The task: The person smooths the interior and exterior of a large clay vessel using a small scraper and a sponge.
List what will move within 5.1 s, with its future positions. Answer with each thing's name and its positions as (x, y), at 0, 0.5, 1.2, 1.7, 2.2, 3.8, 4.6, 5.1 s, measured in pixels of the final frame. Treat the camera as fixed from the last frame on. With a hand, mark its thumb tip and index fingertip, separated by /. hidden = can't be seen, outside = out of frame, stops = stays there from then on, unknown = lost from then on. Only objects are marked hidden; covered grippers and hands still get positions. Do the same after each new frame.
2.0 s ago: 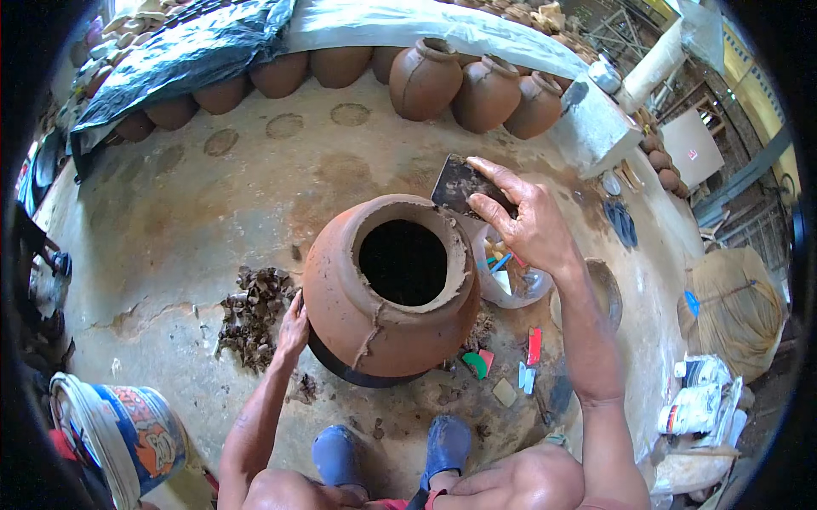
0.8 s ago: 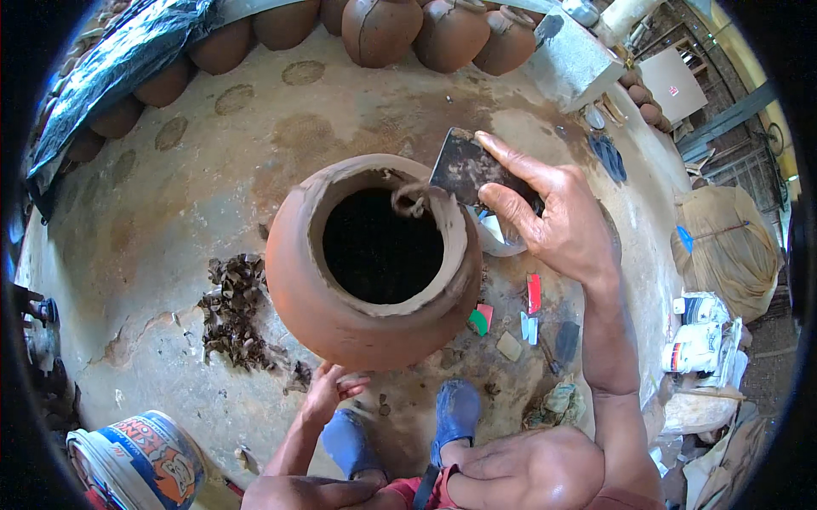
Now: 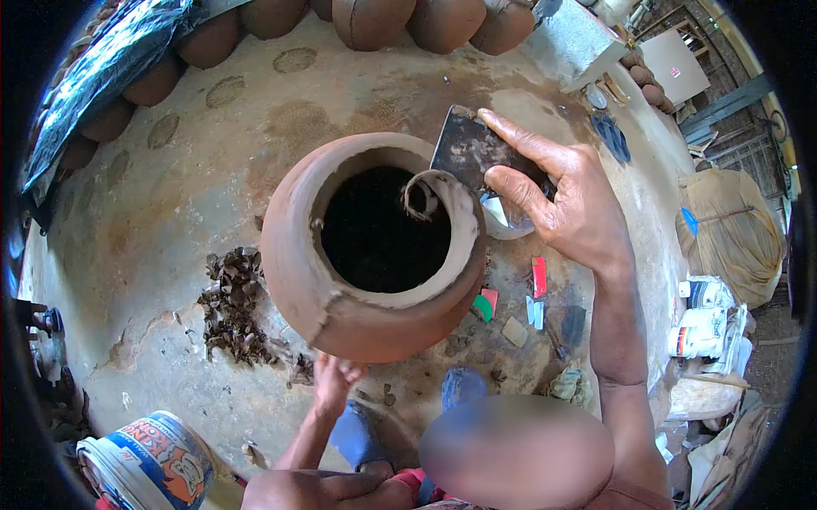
large clay pot: (374, 247) (367, 243) (363, 249) (358, 240) (359, 247) (351, 246) (356, 253) (356, 253)
black round turntable: hidden hidden hidden (350, 354) hidden (412, 312) (385, 284) (396, 281)
dark rectangular scraper: (480, 152) (474, 145) (469, 169) (476, 170) (475, 173) (548, 336) (574, 312) (574, 312)
left hand: (337, 346)/(341, 340) (295, 314)/(300, 310) (326, 344)/(337, 342) (296, 325)/(298, 321) (281, 320)/(289, 314) (293, 332)/(299, 326) (267, 338)/(275, 330) (277, 353)/(278, 344)
right hand: (494, 175)/(488, 115) (486, 169)/(482, 115) (484, 194)/(476, 129) (491, 200)/(485, 134) (491, 202)/(484, 135) (560, 339)/(563, 332) (511, 302)/(514, 292) (479, 311)/(482, 289)

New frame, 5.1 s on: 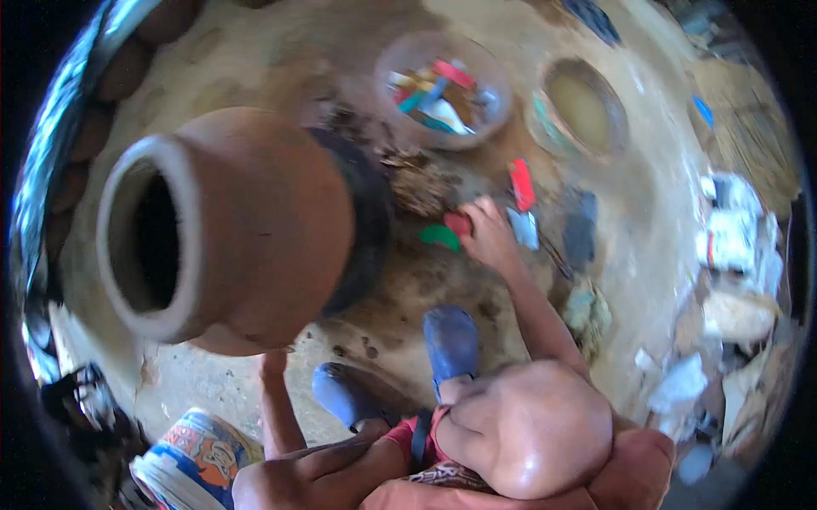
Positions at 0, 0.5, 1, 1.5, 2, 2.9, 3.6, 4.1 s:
black round turntable: (351, 223) (301, 317) (286, 303) (289, 309) (290, 314) (248, 310) (248, 310) (234, 301)
pink plastic scraper: (457, 224) (461, 234) (461, 243) (459, 244) (468, 257) hidden (91, 208) (74, 221)
left hand: (267, 320)/(270, 310) (281, 294)/(281, 284) (278, 285)/(269, 277) (277, 288)/(269, 276) (279, 287)/(272, 279) (265, 283)/(268, 266) (136, 378)/(104, 317) (200, 270)/(158, 240)
right hand: (466, 235)/(465, 209) (466, 241)/(469, 218) (465, 244)/(462, 222) (464, 251)/(460, 225) (480, 248)/(474, 236) (147, 56)/outside (188, 158)/(199, 138) (160, 172)/(171, 165)

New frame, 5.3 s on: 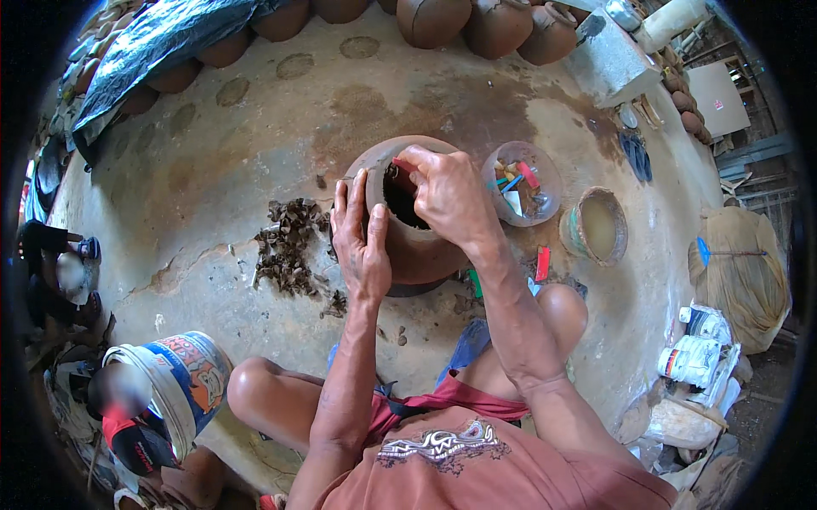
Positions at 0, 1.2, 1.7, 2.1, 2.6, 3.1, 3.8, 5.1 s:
black round turntable: (398, 274) (392, 265) (394, 263) (392, 263) (386, 262) (386, 262) (350, 256) (397, 268)
pink plastic scraper: (403, 164) (387, 169) (384, 170) (383, 177) (410, 183) (441, 183) (407, 161) (390, 172)
left hand: (381, 207)/(362, 173) (389, 143)/(398, 124) (414, 138)/(421, 110) (421, 141)/(431, 106) (390, 109)/(380, 82) (422, 229)/(400, 192) (395, 220)/(350, 196) (375, 170)/(372, 146)
right hand: (414, 174)/(402, 164) (407, 182)/(387, 170) (404, 181)/(383, 168) (406, 181)/(382, 172) (418, 183)/(403, 179) (450, 178)/(446, 171) (411, 164)/(407, 155) (403, 175)/(384, 166)

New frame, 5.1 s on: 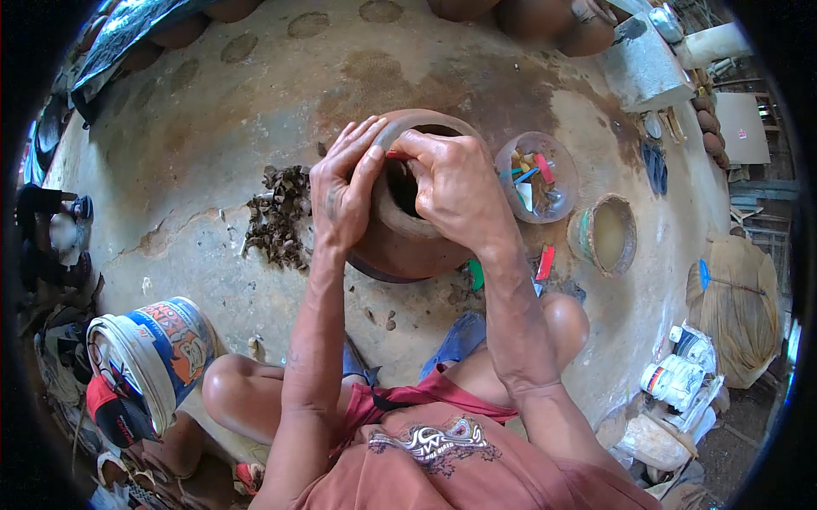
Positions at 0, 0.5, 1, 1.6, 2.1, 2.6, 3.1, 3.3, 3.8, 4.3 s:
large clay pot: (411, 198) (409, 197) (413, 201) (414, 230) (413, 198) stops
black round turntable: (393, 265) (390, 261) (393, 262) (401, 279) (410, 276) (408, 277) (401, 272) (401, 268) (393, 266) (394, 264)
pink plastic scraper: (397, 154) (399, 155) (400, 169) (401, 165) (434, 147) (423, 143) (408, 156) (403, 159) (392, 168) (415, 188)
left hand: (381, 148)/(381, 119) (405, 125)/(414, 101) (435, 125)/(445, 86) (427, 199)/(385, 117) (388, 186)/(357, 151) (393, 178)/(375, 144) (383, 151)/(390, 127) (390, 140)/(402, 121) (417, 126)/(432, 105) (404, 120)/(403, 77)
right hand: (413, 159)/(391, 146) (419, 165)/(397, 149) (423, 173)/(402, 165) (429, 146)/(422, 135) (444, 146)/(444, 141) (426, 164)/(421, 144) (422, 165)/(405, 153) (422, 179)/(407, 164) (417, 186)/(393, 169) (424, 190)/(411, 182)

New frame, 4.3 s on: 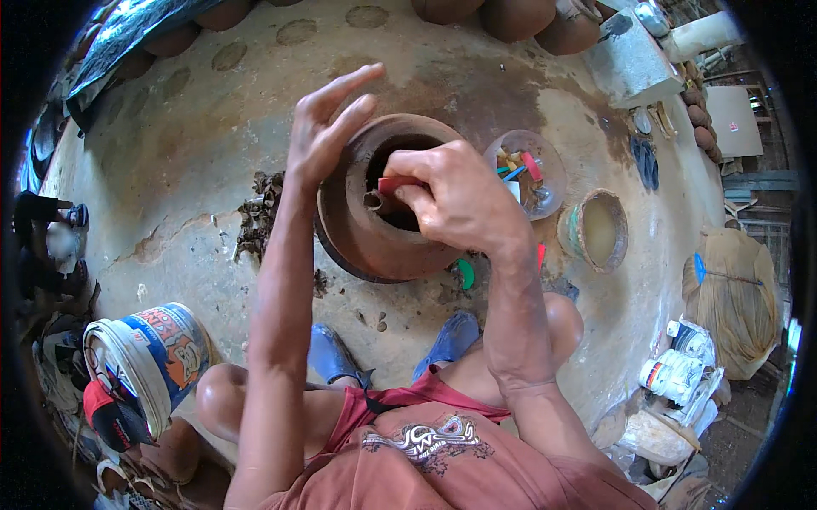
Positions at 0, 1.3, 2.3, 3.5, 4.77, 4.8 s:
black round turntable: (375, 260) (387, 280) (378, 271) (387, 277) (374, 265) (374, 265)
pink plastic scraper: (394, 186) (393, 150) (370, 171) (375, 153) (372, 181) (371, 181)
left hand: (382, 121)/(382, 79) (361, 187)/(349, 154) (359, 143)/(373, 124) (353, 180)/(346, 150) (382, 112)/(396, 106) (384, 112)/(398, 105)
right hand: (403, 187)/(390, 181) (390, 157)/(393, 152) (385, 182)/(372, 167) (385, 162)/(380, 155) (396, 183)/(378, 178) (397, 184)/(379, 179)

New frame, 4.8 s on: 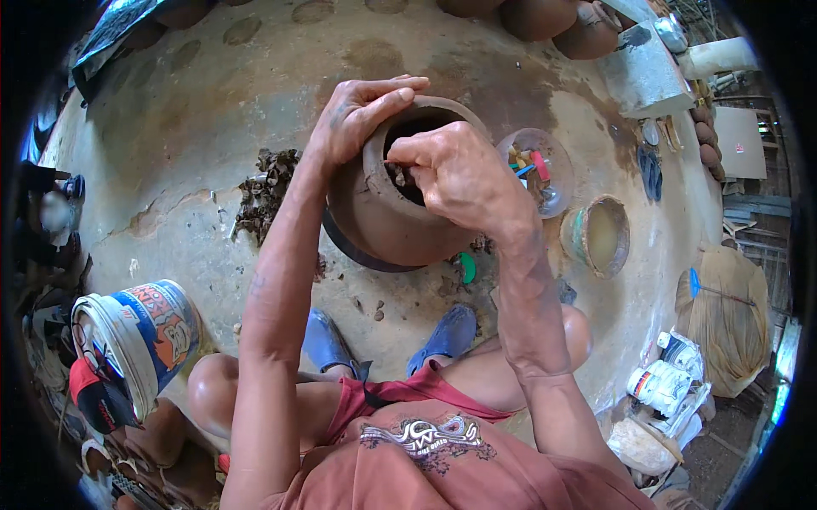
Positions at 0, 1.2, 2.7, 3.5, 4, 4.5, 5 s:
black round turntable: (382, 250) (369, 246) (392, 253) (410, 258) (400, 260) (387, 252) (399, 261)
pink plastic scraper: (391, 162) (464, 114) (398, 157) (433, 128) (399, 155) (404, 189) (445, 130)
left hand: (409, 93)/(421, 88) (258, 176)/(248, 160) (380, 126)/(387, 103) (373, 170)/(357, 137) (377, 153)/(375, 123) (392, 115)/(404, 100) (375, 155)/(372, 126)
right hand: (418, 167)/(399, 161) (471, 109)/(478, 100) (405, 163)/(403, 156) (424, 132)/(428, 128) (414, 159)/(407, 150) (426, 187)/(418, 178) (437, 134)/(439, 133)

